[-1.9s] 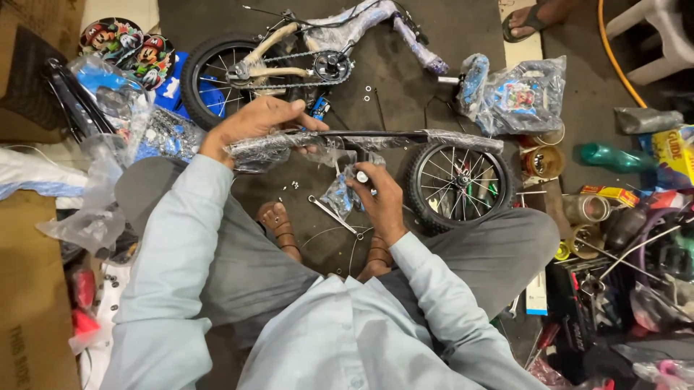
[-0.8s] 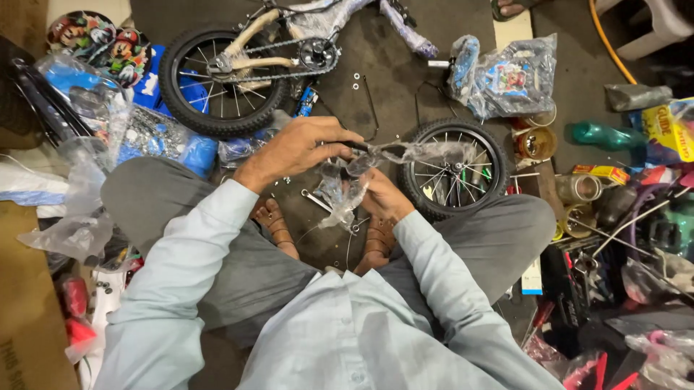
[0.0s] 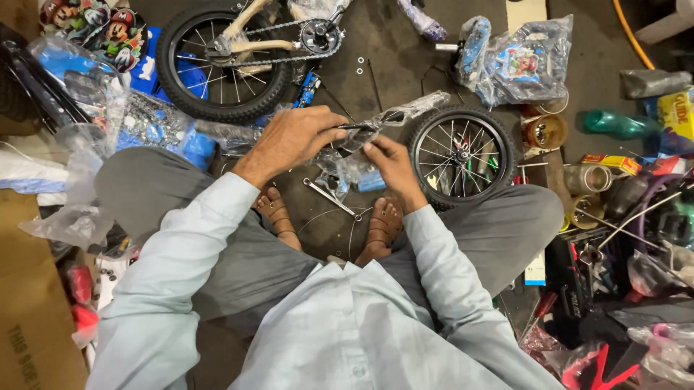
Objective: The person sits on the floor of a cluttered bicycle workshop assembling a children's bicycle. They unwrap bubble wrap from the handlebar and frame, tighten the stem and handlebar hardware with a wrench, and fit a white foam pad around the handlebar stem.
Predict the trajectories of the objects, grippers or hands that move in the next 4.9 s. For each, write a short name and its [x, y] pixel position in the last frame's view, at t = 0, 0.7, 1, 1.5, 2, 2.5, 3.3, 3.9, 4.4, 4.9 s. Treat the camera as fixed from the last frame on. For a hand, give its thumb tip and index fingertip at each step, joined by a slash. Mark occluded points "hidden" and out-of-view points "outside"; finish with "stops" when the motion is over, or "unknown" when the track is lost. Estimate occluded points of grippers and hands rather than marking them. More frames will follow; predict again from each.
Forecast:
black bicycle handlebar: [342, 135] [339, 137] [331, 139] [317, 160] [325, 142] [327, 156] [336, 155] [330, 108] [345, 101] [339, 115]
clear plastic wrap strip: [403, 112] [398, 101] [390, 104] [403, 139] [410, 104] [396, 129] [390, 186] [362, 203] hidden hidden
clear plastic wrap strip: [233, 134] [225, 161] [213, 161] [186, 123] [196, 133] [299, 174] [330, 186] [334, 143] [339, 147] [320, 157]
left hand: [342, 136]/[342, 121] [342, 141]/[349, 123] [333, 142]/[343, 123] [326, 161]/[342, 148] [330, 142]/[341, 126] [329, 149]/[339, 135] [340, 161]/[352, 148] [323, 106]/[323, 88] [321, 73]/[333, 66] [313, 85]/[326, 81]
right hand: [361, 152]/[356, 142] [363, 137]/[368, 133] [367, 140]/[369, 135] [412, 120]/[417, 115] [415, 141]/[409, 129] [414, 132]/[414, 112] [388, 190]/[376, 186] [377, 169]/[375, 164] [360, 183]/[335, 172] [350, 145]/[339, 133]

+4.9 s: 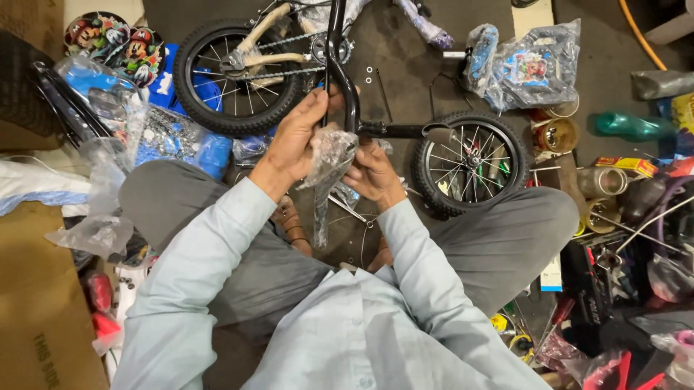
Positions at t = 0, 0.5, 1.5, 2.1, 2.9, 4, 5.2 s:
black bicycle handlebar: [347, 121] [344, 131] [330, 111] [302, 80] [285, 84] [265, 83] [268, 89]
clear plastic wrap strip: [329, 163] [327, 175] [326, 175] [315, 144] [323, 148] [316, 160] [309, 173]
left hand: [322, 93]/[335, 89] [323, 102]/[337, 102] [305, 91]/[309, 85] [261, 60]/[265, 51] [242, 51]/[261, 63] [207, 53]/[239, 58] [208, 60]/[236, 68]
right hand: [358, 150]/[348, 139] [346, 152]/[340, 156] [336, 144]/[337, 122] [359, 184]/[357, 169] [349, 172]/[348, 172] [362, 194]/[353, 185] [321, 203]/[306, 177]

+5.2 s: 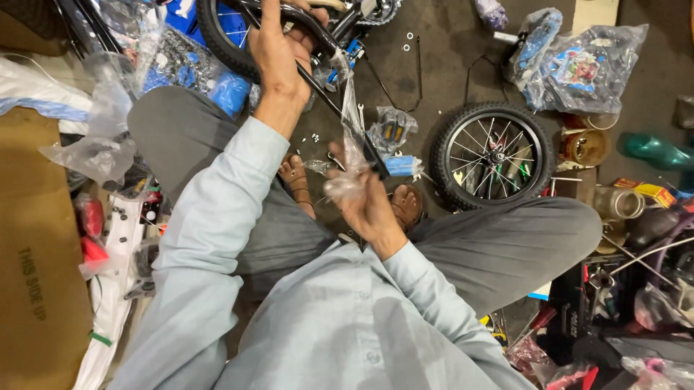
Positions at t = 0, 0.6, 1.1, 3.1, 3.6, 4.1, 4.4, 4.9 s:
black bicycle handlebar: [323, 41] [362, 101] [359, 104] [425, 61] [406, 85] [403, 86] [398, 113] [345, 84]
clear plastic wrap strip: [349, 146] [390, 137] [352, 163] hidden hidden hidden hidden hidden
left hand: outside/[292, 9] [327, 20]/[349, 45] [320, 42]/[338, 61] unknown
right hand: [356, 181]/[344, 149] [419, 142]/[414, 136] [330, 195]/[328, 191] [466, 119]/[476, 104] [463, 130]/[466, 116] [461, 131]/[464, 116] [460, 133]/[459, 114] [394, 73]/[397, 75]

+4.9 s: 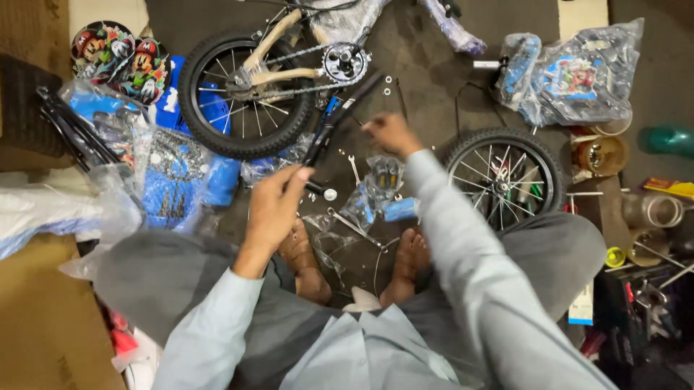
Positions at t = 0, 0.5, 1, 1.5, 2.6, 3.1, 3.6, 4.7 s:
black bicycle handlebar: [307, 168] [282, 151] [321, 163] [339, 173] [351, 176] [351, 181] [340, 173] [330, 171]
white foam pad tube: hidden hidden [371, 154] [365, 170] [376, 182] [376, 190] [368, 179] [357, 170]
blue and black pad cover: [329, 112] [329, 119] [370, 185] [370, 204] [387, 221] [383, 217] [381, 212] [371, 197]
left hand: [313, 177]/[313, 172] [284, 152]/[296, 153] [339, 158]/[341, 161] [367, 173]/[362, 159] [382, 189]/[373, 174] [377, 186]/[375, 177] [372, 181]/[366, 169] [355, 168]/[354, 163]
right hand: [369, 124]/[373, 123] [331, 143]/[344, 136] [407, 183]/[383, 160] [393, 197]/[377, 180] [391, 167]/[391, 162] [398, 158]/[396, 157] [382, 183]/[382, 170] [384, 182]/[385, 174]

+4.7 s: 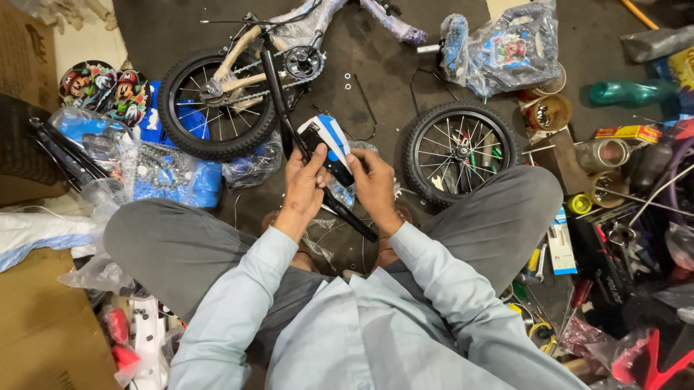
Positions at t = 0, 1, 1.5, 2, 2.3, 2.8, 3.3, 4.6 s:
black bicycle handlebar: [298, 152] [305, 164] [314, 161] [318, 166] [327, 177] [319, 172] stops
white foam pad tube: [323, 148] [352, 147] [346, 145] [333, 172] [334, 176] [330, 173] [322, 166] [319, 166]
blue and black pad cover: [330, 152] [368, 135] [361, 133] [342, 153] [344, 160] [342, 158] [334, 150] [337, 157]
left hand: [320, 146]/[320, 143] [320, 147]/[319, 143] [327, 148]/[332, 141] [335, 158]/[331, 145] [340, 162]/[340, 154] [338, 162]/[324, 154] [323, 156]/[314, 150] [319, 154]/[314, 150]
right hand: [349, 157]/[350, 150] [344, 165]/[348, 153] [344, 169]/[362, 151] [337, 178]/[342, 163] [336, 181]/[337, 182] [331, 178]/[332, 178] [327, 168]/[324, 166] [325, 167]/[323, 172]

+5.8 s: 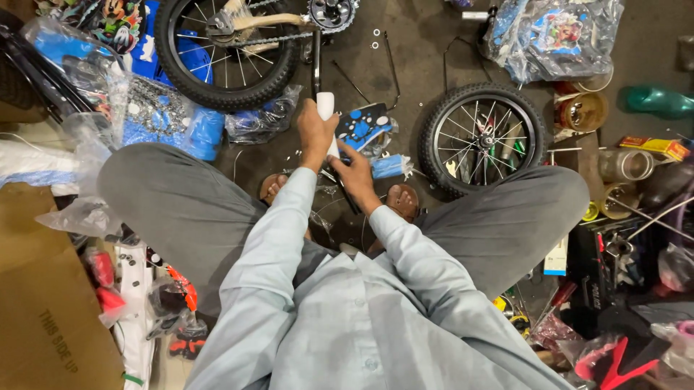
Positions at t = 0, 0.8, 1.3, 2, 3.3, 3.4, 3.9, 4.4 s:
black bicycle handlebar: [324, 128] [335, 125] [335, 127] [334, 118] [333, 115] [333, 114] [343, 118] [347, 117]
white foam pad tube: [327, 125] [341, 123] [342, 127] [337, 117] [334, 109] [336, 114] [344, 118] [341, 120]
blue and black pad cover: [364, 126] [364, 126] [364, 126] [364, 126] [382, 110] [378, 118] [375, 97] [343, 116]
left hand: [342, 114]/[324, 109] [338, 101]/[341, 109] [340, 108]/[339, 108] [329, 93]/[337, 95] [347, 106]/[333, 101] [343, 103]/[337, 105] [340, 101]/[347, 105] [335, 105]/[342, 107]
right hand: [330, 157]/[341, 137] [336, 157]/[350, 128] [343, 98]/[353, 93] [346, 98]/[346, 90] [382, 138]/[396, 97] [387, 130]/[403, 101] [386, 120]/[389, 113] [340, 151]/[334, 137]

